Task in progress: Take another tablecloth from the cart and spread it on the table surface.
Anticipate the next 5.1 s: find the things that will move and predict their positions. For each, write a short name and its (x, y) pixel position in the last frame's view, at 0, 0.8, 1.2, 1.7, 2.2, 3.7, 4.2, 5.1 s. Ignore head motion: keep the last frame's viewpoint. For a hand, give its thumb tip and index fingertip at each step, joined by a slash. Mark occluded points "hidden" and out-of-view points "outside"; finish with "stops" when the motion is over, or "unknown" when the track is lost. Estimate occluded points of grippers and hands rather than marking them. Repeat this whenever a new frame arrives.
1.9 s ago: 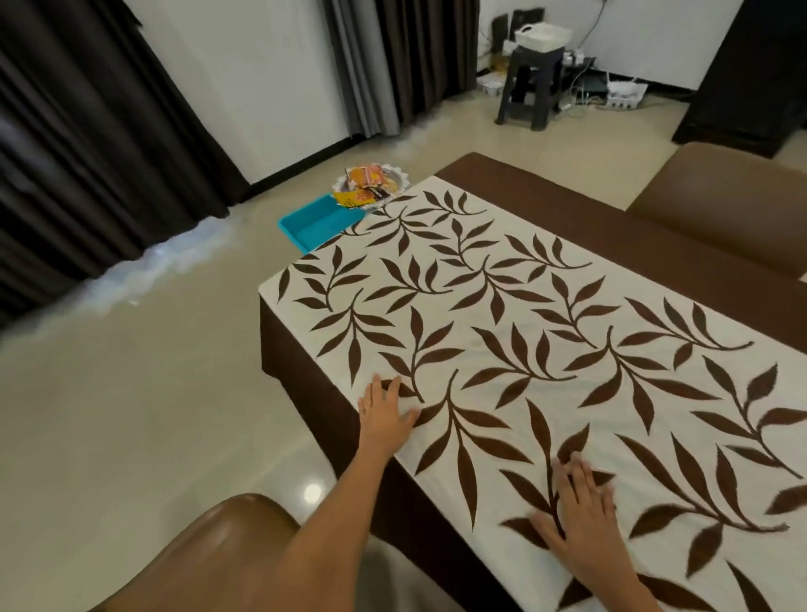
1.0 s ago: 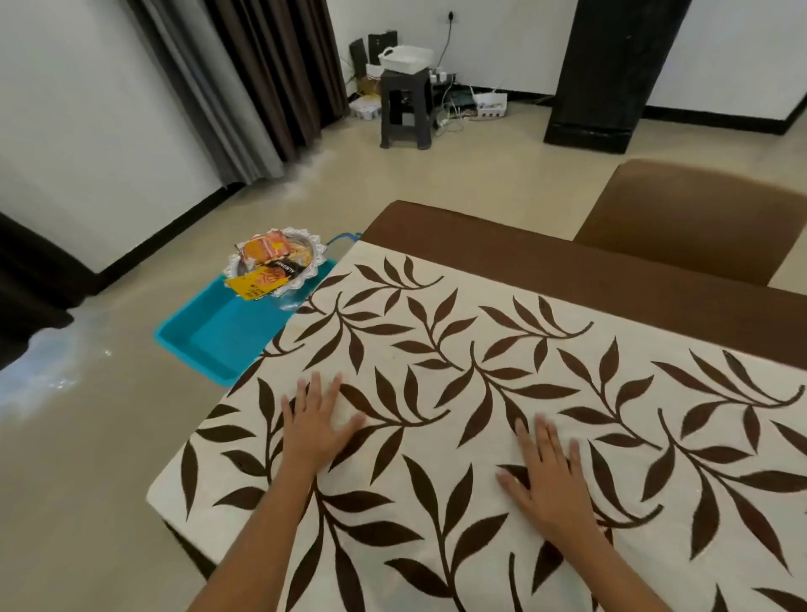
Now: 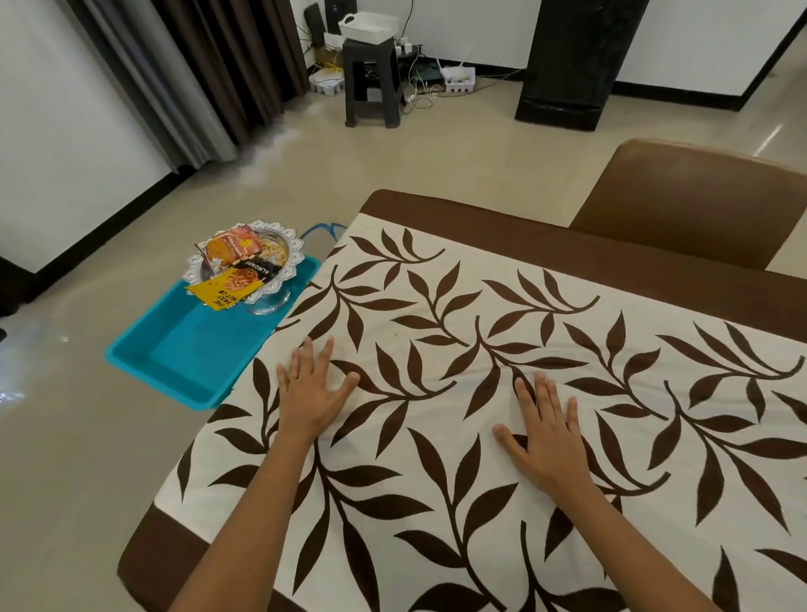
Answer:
brown and white leaf-patterned tablecloth: (593, 442) (526, 451) (542, 474) (582, 475) (537, 476) (741, 576) (761, 566) outside
left hand: (351, 372)/(326, 337) (263, 484)/(230, 456) (278, 514)/(240, 481) (308, 528)/(269, 499) (206, 518)/(158, 509) outside/(652, 593) outside outside
right hand: (497, 424)/(524, 377) (408, 571)/(419, 488) (416, 606)/(427, 524) (611, 584)/(632, 520) (500, 593)/(520, 516) outside outside outside

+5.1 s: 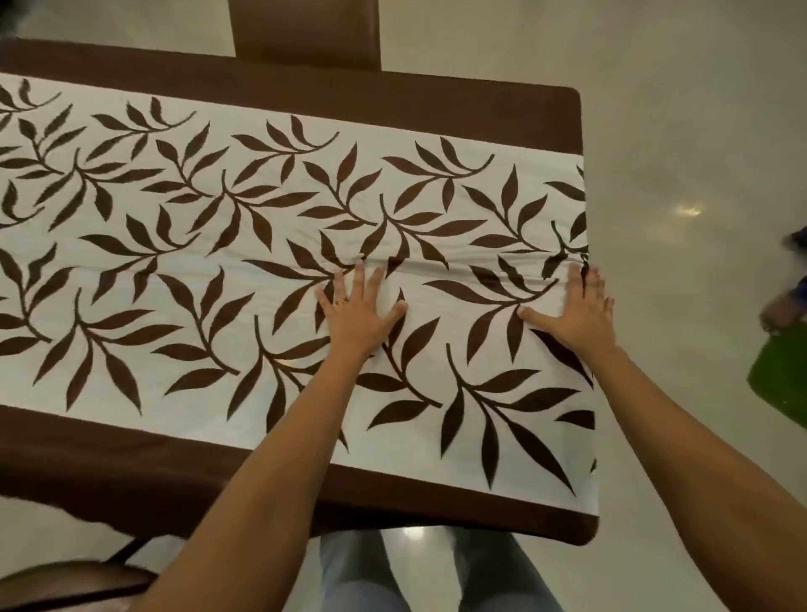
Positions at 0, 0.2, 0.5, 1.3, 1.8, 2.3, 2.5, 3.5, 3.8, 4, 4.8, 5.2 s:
brown and white leaf-patterned tablecloth: (252, 278) (269, 287) (256, 275) (288, 257) (303, 258) (287, 241) (297, 225) (338, 188) (343, 192) (344, 194) (366, 198) (380, 189)
left hand: (403, 301)/(377, 263) (402, 292)/(376, 259) (406, 290)/(384, 257) (434, 279)/(408, 261) (480, 279)/(431, 265) (484, 277)/(434, 265) (487, 255)/(438, 257) (484, 417)/(455, 476) (481, 422)/(443, 484) (496, 439)/(459, 498) (555, 518)/(533, 555) (554, 286)/(515, 290)
right hand: (520, 309)/(572, 267) (519, 294)/(566, 243) (560, 248)/(575, 231) (524, 225)/(536, 185) (520, 214)/(525, 166) (529, 181)/(535, 141) (529, 159)/(532, 130) (512, 100)/(500, 90) (527, 105)/(512, 87) (526, 109)/(514, 90) (546, 103)/(532, 92) (568, 282)/(530, 269)

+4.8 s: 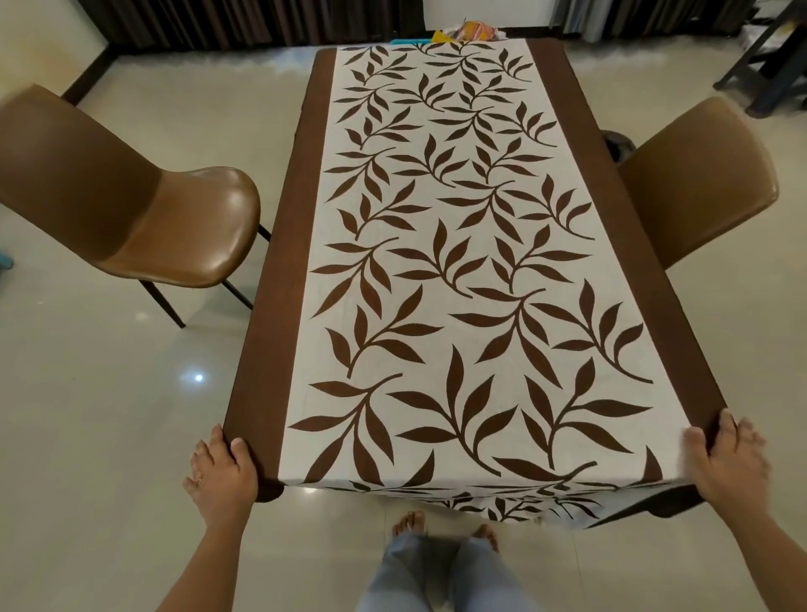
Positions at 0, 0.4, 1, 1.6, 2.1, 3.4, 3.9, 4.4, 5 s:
brown and white leaf-patterned tablecloth: (456, 240) (456, 240) (461, 244) (466, 244) (474, 240) (527, 222) (544, 202) (517, 173) (520, 149)
left hand: (233, 444)/(214, 434) (433, 435)/(424, 397) (269, 442)/(239, 417) (435, 409)/(402, 373) (513, 431)/(480, 388) (676, 406)/(636, 392) (677, 310)/(632, 309) (662, 294)/(631, 315) (634, 193)/(591, 211)
right hand: (699, 428)/(728, 421) (440, 450)/(446, 408) (686, 440)/(706, 413) (569, 435)/(583, 392) (685, 459)/(710, 421) (694, 358)/(668, 313) (669, 311)/(636, 290) (632, 217)/(604, 199) (607, 163)/(581, 149)

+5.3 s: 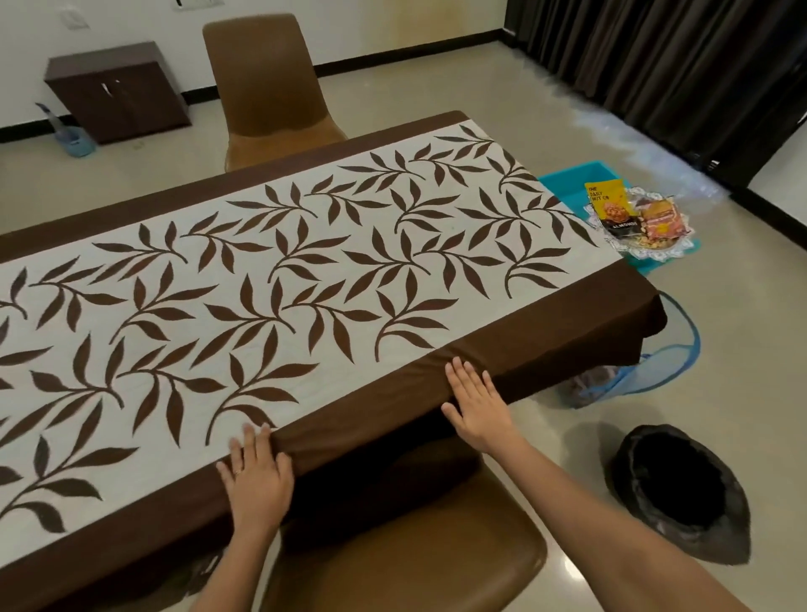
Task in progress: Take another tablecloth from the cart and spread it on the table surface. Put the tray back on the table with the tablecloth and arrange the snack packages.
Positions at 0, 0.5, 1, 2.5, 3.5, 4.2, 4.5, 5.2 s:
brown and white leaf-patterned tablecloth: (252, 309) (250, 312) (272, 307) (261, 316) (275, 323) (269, 323) (270, 316) (323, 294)
left hand: (292, 446)/(270, 421) (392, 418)/(366, 386) (467, 351)/(428, 348) (502, 316)/(470, 302) (339, 401)/(301, 397) (452, 344)/(431, 322) (456, 351)/(432, 328) (589, 251)/(569, 232)
right hand: (439, 400)/(447, 363) (449, 380)/(455, 343) (590, 311)/(604, 287) (552, 300)/(549, 269) (460, 368)/(451, 330) (459, 351)/(453, 321) (511, 326)/(508, 296) (608, 272)/(603, 249)

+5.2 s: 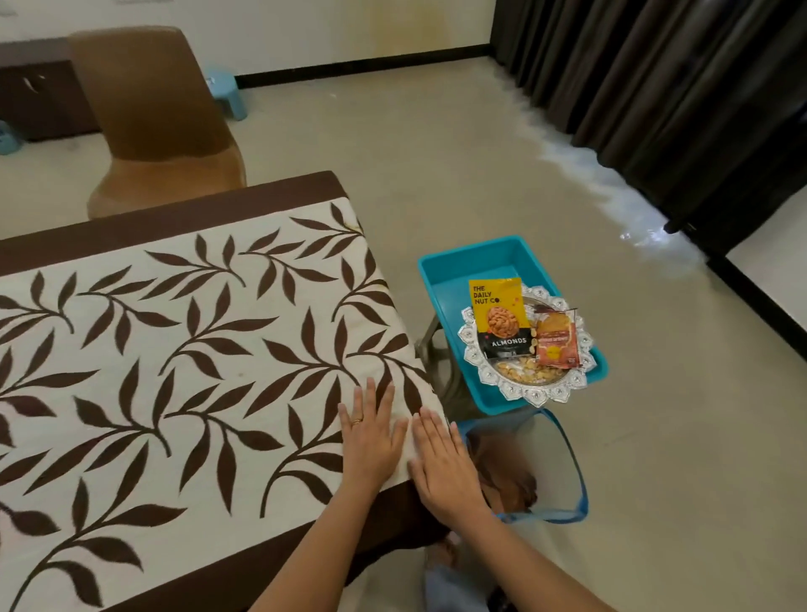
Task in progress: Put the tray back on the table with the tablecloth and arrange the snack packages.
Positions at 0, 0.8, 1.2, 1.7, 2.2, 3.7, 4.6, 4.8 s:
brown and white leaf-patterned tablecloth: (151, 379) (88, 420) stops
ornate silver tray: (527, 346) (527, 342) (524, 345) (535, 304) (377, 253) outside outside outside
yellow almond packet: (501, 318) (501, 318) (501, 318) (501, 318) (501, 318) (501, 318) outside outside
orange snack packet: (556, 339) (556, 339) (556, 339) (556, 339) (556, 339) (556, 339) outside outside
left hand: (399, 416)/(384, 382) (485, 353)/(467, 338) (479, 356)/(466, 329) (486, 322)/(479, 297) (296, 319)/(277, 284) outside outside outside
right hand: (416, 453)/(423, 411) (559, 376)/(596, 375) (563, 376)/(578, 377) (581, 334)/(596, 326) (434, 270)/(453, 259) outside outside outside

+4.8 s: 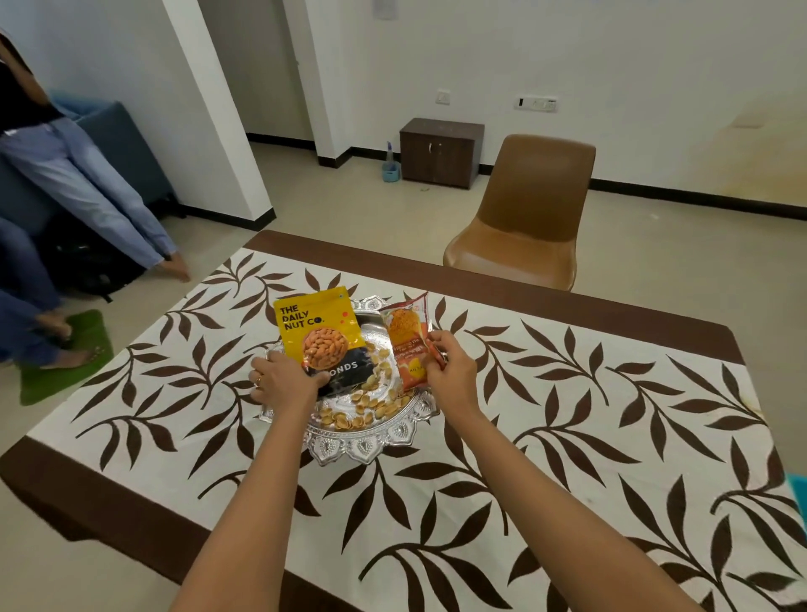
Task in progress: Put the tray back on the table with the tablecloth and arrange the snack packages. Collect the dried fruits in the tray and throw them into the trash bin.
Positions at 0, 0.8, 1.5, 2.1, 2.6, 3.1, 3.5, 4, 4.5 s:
yellow almond packet: (323, 341) (309, 299) (541, 437) (541, 444) (543, 430) stops
orange snack packet: (410, 341) (419, 337) (634, 475) (639, 474) (639, 468) stops
handful of dried fruits: (363, 404) (363, 404) (363, 404) (363, 404) (363, 404) (372, 384) (362, 390) (352, 419) (360, 416)
left hand: (325, 375)/(270, 360) (277, 336)/(274, 327) (514, 447)/(514, 434) (571, 478)/(561, 433) (465, 371)/(462, 346) (345, 392)/(330, 386) (322, 388)/(326, 368) (301, 367)/(314, 356) (308, 355)/(338, 346)
right hand: (427, 353)/(423, 342) (433, 351)/(436, 337) (640, 484)/(659, 479) (618, 485)/(650, 449) (498, 375)/(495, 353) (400, 357)/(396, 350) (373, 342)/(374, 338) (328, 409)/(330, 392) (319, 340)/(323, 360)

